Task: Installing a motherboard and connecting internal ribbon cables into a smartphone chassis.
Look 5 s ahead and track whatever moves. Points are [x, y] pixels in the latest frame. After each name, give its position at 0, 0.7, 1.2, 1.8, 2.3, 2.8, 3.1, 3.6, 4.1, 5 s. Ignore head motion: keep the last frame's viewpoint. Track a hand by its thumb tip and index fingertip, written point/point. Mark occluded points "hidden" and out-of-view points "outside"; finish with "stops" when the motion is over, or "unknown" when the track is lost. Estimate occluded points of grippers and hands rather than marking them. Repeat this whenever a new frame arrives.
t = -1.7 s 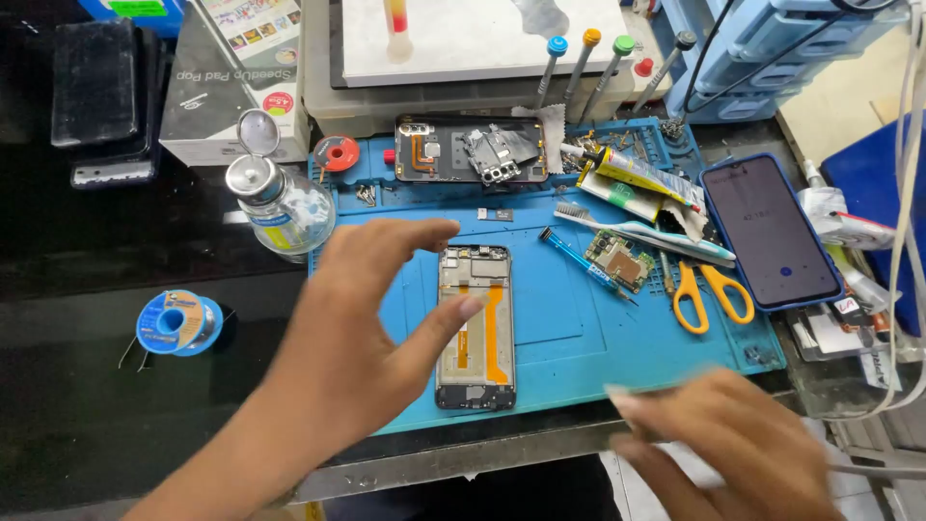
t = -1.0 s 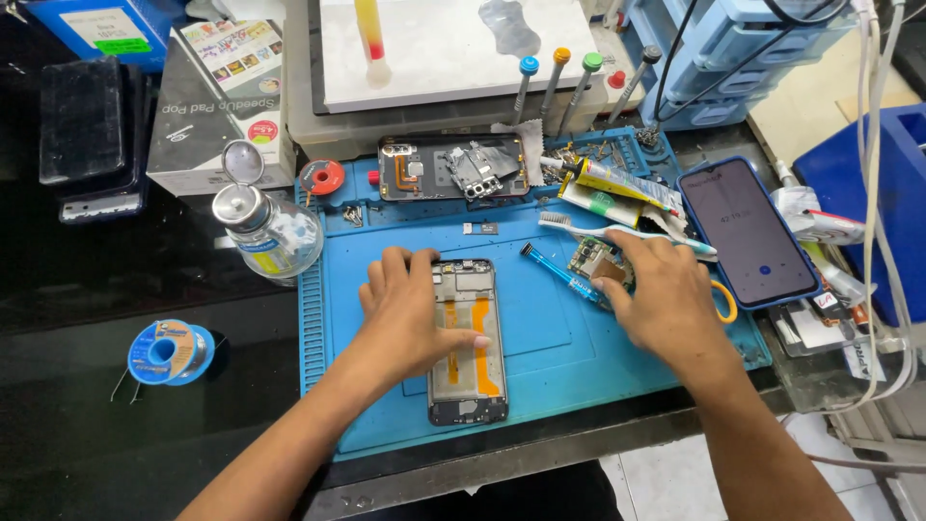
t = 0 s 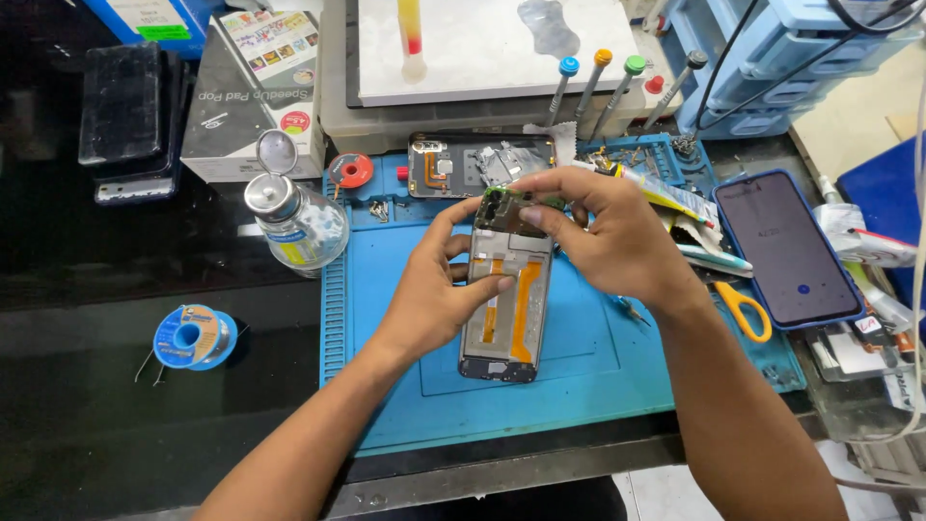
green motherboard with copper shield: [521, 214] [518, 234] [514, 233] [512, 233] [508, 236] [504, 238] [502, 239] [498, 239] stops
left hand: [511, 280]/[487, 203] [509, 273]/[485, 203] [504, 266]/[485, 204] [472, 228]/[482, 209] [471, 225]/[487, 216] [468, 223]/[484, 219] [469, 221]/[486, 219] [466, 221]/[482, 219] [463, 221]/[479, 219] [459, 214]/[478, 219]
right hand: [530, 215]/[516, 192] [528, 232]/[510, 211] [527, 224]/[510, 203] [535, 217]/[517, 199] [532, 218]/[518, 201] [523, 221]/[516, 201] [520, 219]/[512, 199] [534, 213]/[522, 194] [527, 228]/[523, 203] [526, 210]/[529, 196]

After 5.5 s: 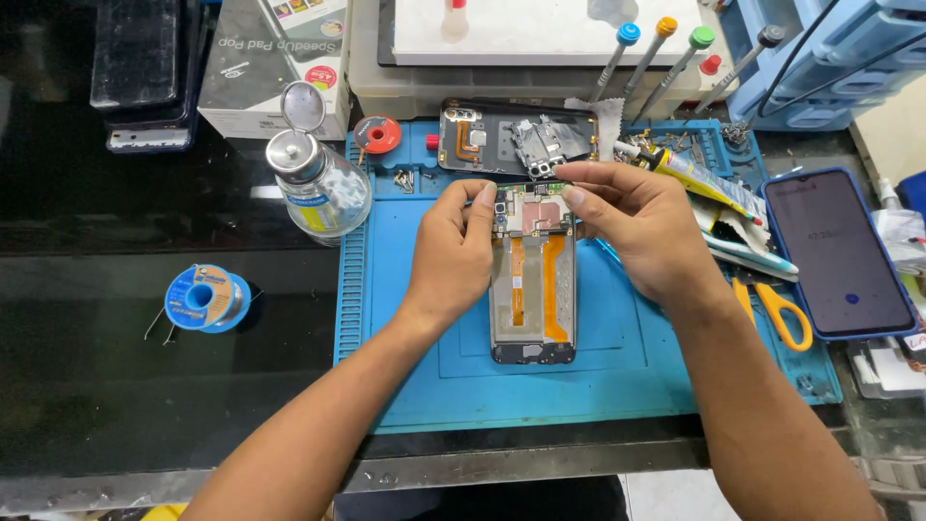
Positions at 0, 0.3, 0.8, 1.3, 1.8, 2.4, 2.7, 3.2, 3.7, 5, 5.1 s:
left hand: [488, 190]/[509, 200] [492, 191]/[513, 201] [493, 191]/[515, 196] [541, 219]/[519, 183] [539, 220]/[518, 185] [539, 221]/[518, 186] [535, 220]/[511, 188] [526, 217]/[507, 191] [537, 217]/[515, 189] stops
right hand: [569, 192]/[564, 167] [560, 203]/[560, 172] [539, 211]/[545, 189] [575, 176]/[571, 178] [562, 178]/[561, 175] [573, 169]/[556, 169] [575, 187]/[567, 171] [550, 231]/[555, 218] [588, 171]/[594, 160] [564, 183]/[552, 174] [564, 183]/[549, 174]

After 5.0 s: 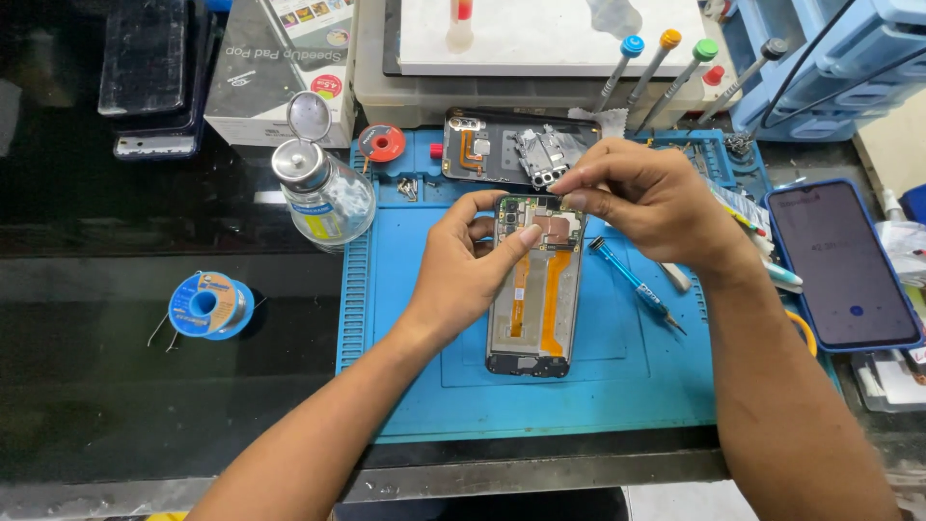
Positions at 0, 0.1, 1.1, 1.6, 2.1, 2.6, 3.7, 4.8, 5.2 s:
right hand: [567, 195]/[555, 186] [567, 194]/[552, 186] [560, 204]/[549, 194] [553, 205]/[543, 188] [549, 206]/[538, 200] [542, 217]/[527, 185] [574, 181]/[546, 151] [569, 216]/[554, 204] [570, 217]/[567, 208]

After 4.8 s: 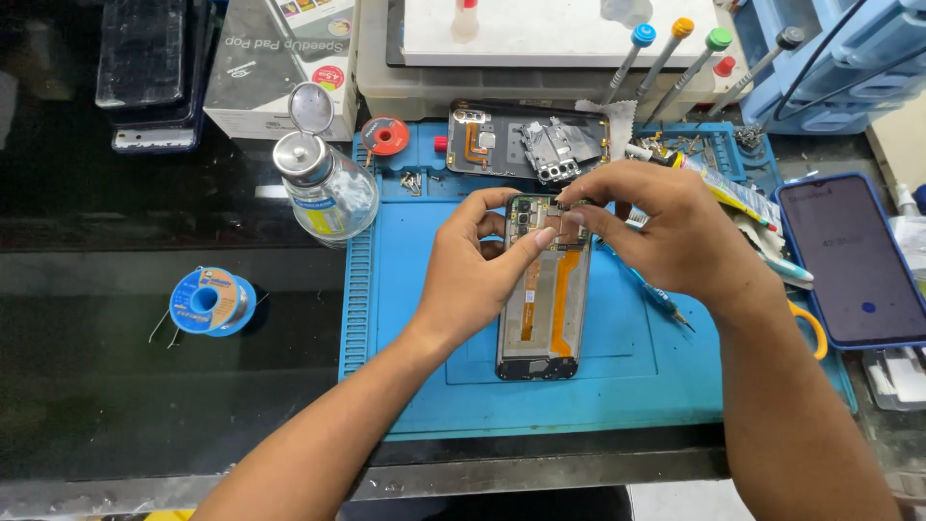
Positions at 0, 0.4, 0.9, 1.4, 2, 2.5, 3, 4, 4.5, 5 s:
open smartphone chassis with orange ribbon cables: [543, 287] [543, 286] [543, 284] [544, 284] [539, 281] [541, 281] [544, 285] [541, 285] [529, 273] [525, 272]
green motherboard with copper shield: [548, 224] [550, 223] [547, 222] [548, 222] [542, 218] [542, 219] [546, 223] [542, 223] [527, 209] [519, 207]
left hand: [543, 231]/[520, 196] [549, 231]/[528, 200] [547, 229]/[524, 198] [545, 229]/[522, 196] [535, 222]/[514, 193] [537, 224]/[516, 194] [537, 227]/[517, 197] [536, 225]/[516, 197] [520, 214]/[497, 183] [517, 211]/[494, 182]
right hand: [577, 210]/[561, 198] [578, 212]/[576, 202] [573, 204]/[556, 182] [586, 192]/[589, 176] [554, 193]/[561, 173] [556, 199]/[560, 187] [563, 194]/[554, 174] [567, 190]/[555, 147] [571, 226]/[561, 199] [575, 209]/[566, 182]

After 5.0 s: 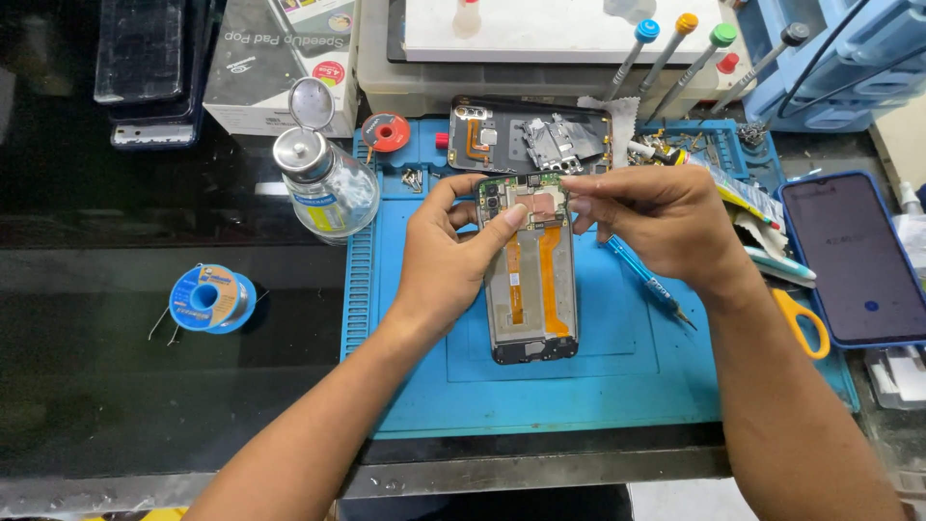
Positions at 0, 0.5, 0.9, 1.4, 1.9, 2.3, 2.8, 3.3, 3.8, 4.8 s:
left hand: [521, 208]/[498, 179] [524, 204]/[499, 174] [526, 209]/[503, 176] [523, 204]/[509, 177] [506, 194]/[512, 175] [492, 189]/[499, 178] [501, 194]/[505, 181] stops
right hand: [578, 206]/[569, 179] [553, 235]/[540, 172] [546, 233]/[536, 200] [547, 233]/[541, 209] [550, 228]/[540, 202] [535, 227]/[509, 214] [526, 227]/[526, 232] [531, 234]/[532, 238] [523, 226]/[524, 224] [520, 221]/[531, 217]

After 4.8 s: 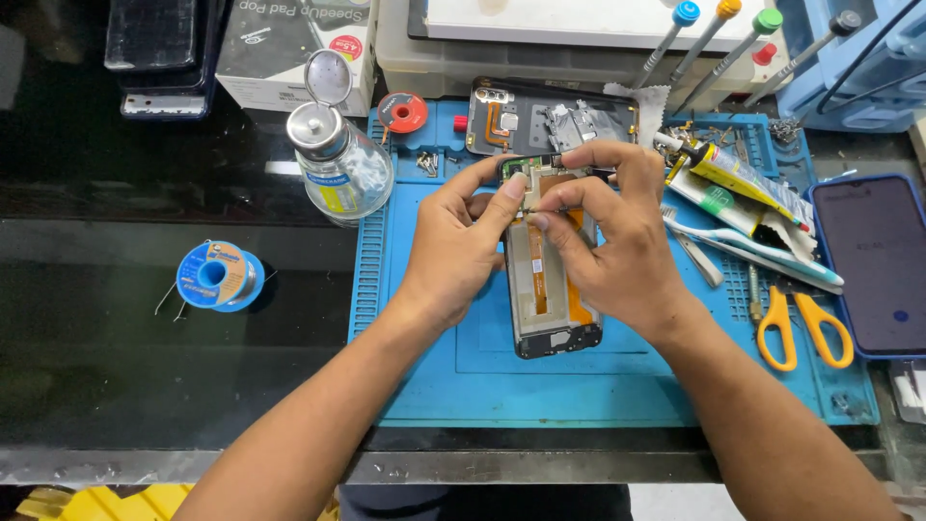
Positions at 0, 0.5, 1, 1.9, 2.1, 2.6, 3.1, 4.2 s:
open smartphone chassis with orange ribbon cables: [551, 258] [561, 248] [577, 231] [570, 234] [566, 236] [562, 239] [568, 246] [573, 254]
green motherboard with copper shield: [547, 188] [565, 175] [588, 162] [581, 163] [578, 164] [574, 166] [587, 177] [594, 185]
left hand: [518, 181]/[522, 157] [521, 182]/[539, 174] [567, 281]/[539, 142] [553, 216]/[555, 173] [549, 214]/[550, 178] [543, 211]/[546, 187] [553, 218]/[555, 189] [555, 233]/[565, 188]
right hand: [539, 211]/[550, 208] [549, 199]/[561, 201] [580, 186]/[585, 182] [563, 187]/[576, 182] [561, 190]/[570, 185] [600, 172]/[614, 140] [571, 190]/[597, 122] [583, 198]/[592, 116]

